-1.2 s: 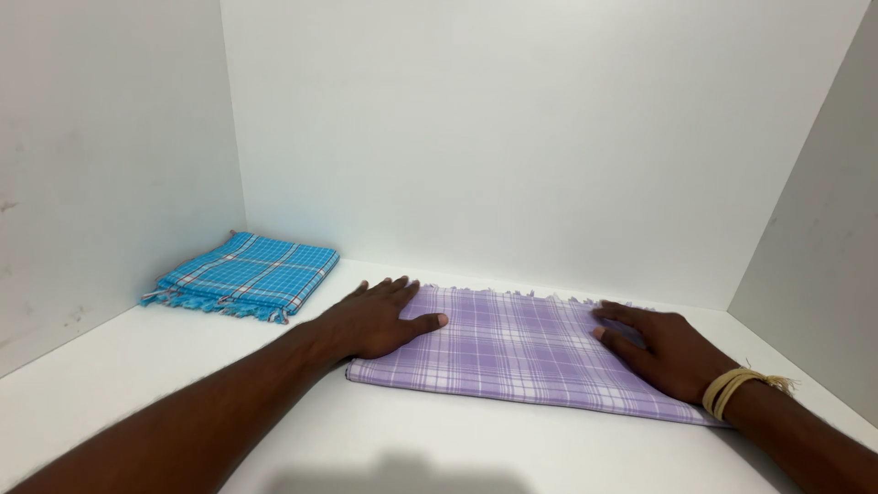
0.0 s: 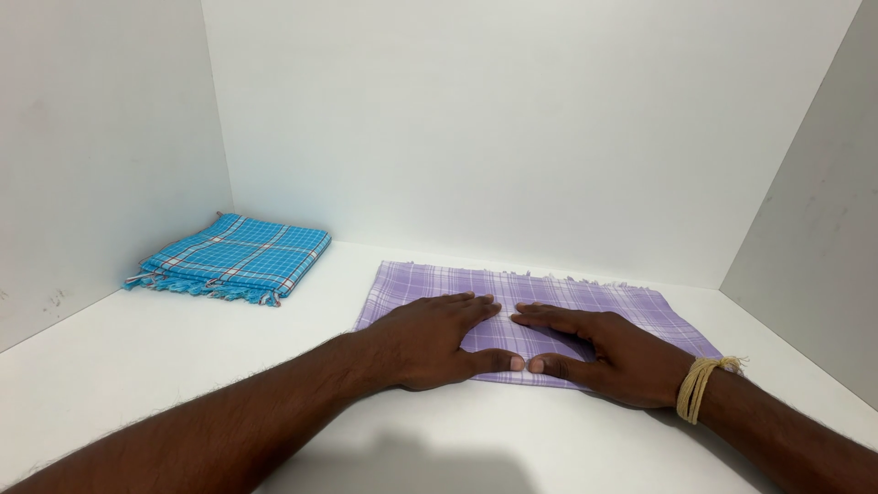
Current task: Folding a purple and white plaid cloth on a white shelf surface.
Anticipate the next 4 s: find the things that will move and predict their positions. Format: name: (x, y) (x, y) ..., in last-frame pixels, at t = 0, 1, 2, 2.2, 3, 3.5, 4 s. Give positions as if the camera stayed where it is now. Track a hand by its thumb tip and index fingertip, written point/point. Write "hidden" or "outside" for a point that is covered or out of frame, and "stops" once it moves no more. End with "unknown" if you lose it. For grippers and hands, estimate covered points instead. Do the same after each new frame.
left hand: (513, 359)/(487, 308) (515, 365)/(493, 309) (513, 384)/(536, 372) (521, 370)/(518, 382) (508, 373)/(499, 349) (513, 370)/(506, 344) (517, 391)/(497, 342)
right hand: (525, 364)/(512, 313) (547, 391)/(510, 337) (550, 338)/(529, 320) (555, 362)/(528, 321) (571, 369)/(537, 320) (569, 344)/(541, 315) (574, 322)/(560, 294)

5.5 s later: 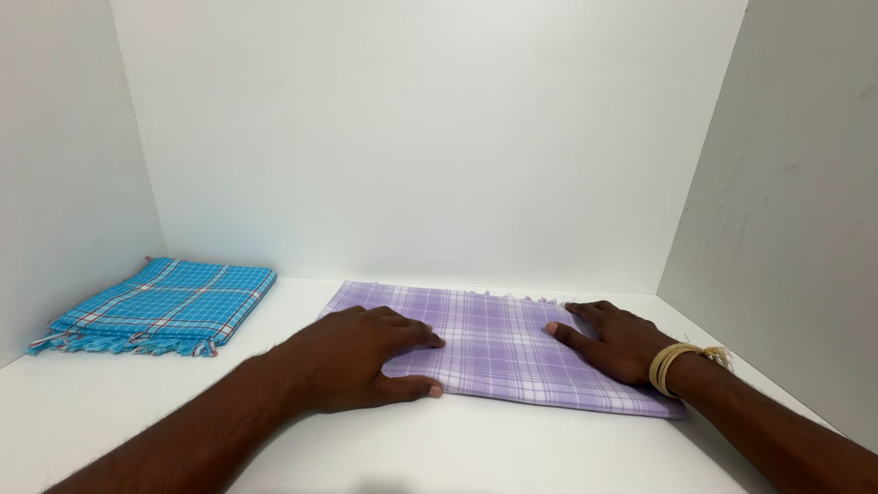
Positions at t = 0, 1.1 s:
purple and white plaid cloth: (483, 343) (507, 383)
left hand: (437, 396)/(436, 346) (399, 390)/(423, 355)
right hand: (551, 326)/(575, 309) (557, 356)/(528, 313)

